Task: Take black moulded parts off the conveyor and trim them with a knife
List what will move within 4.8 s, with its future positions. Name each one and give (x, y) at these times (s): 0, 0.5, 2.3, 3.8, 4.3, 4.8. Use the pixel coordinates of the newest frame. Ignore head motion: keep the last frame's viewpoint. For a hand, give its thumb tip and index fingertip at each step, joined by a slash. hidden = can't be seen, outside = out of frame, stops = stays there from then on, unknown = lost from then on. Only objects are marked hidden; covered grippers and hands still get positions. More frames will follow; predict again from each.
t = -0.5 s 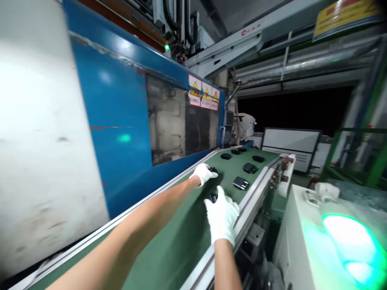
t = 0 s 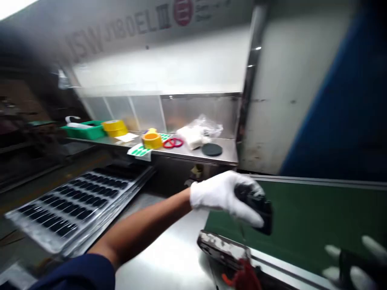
stack of black moulded parts: (255, 206) (106, 246) (92, 274) outside outside (45, 289)
black moulded part: (308, 271) (144, 262) (158, 267) stops
left hand: (266, 235)/(263, 214) (104, 250)/(114, 248) (85, 288)/(100, 275) outside outside outside/(47, 289)

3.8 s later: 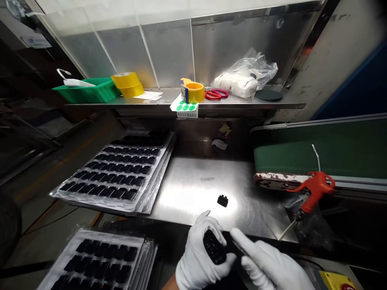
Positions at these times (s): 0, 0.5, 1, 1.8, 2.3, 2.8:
stack of black moulded parts: (215, 246) (197, 225) (192, 215) (198, 214) (189, 217) (190, 221)
small trimming knife: (236, 249) (203, 229) (202, 224) (201, 217) (203, 211) (196, 214)
left hand: (236, 258)/(222, 248) (209, 234)/(202, 225) (196, 219)/(197, 214) (203, 217)/(196, 215) (195, 229)/(190, 228) (194, 231)/(191, 232)
right hand: (246, 265)/(236, 230) (207, 234)/(206, 217) unknown

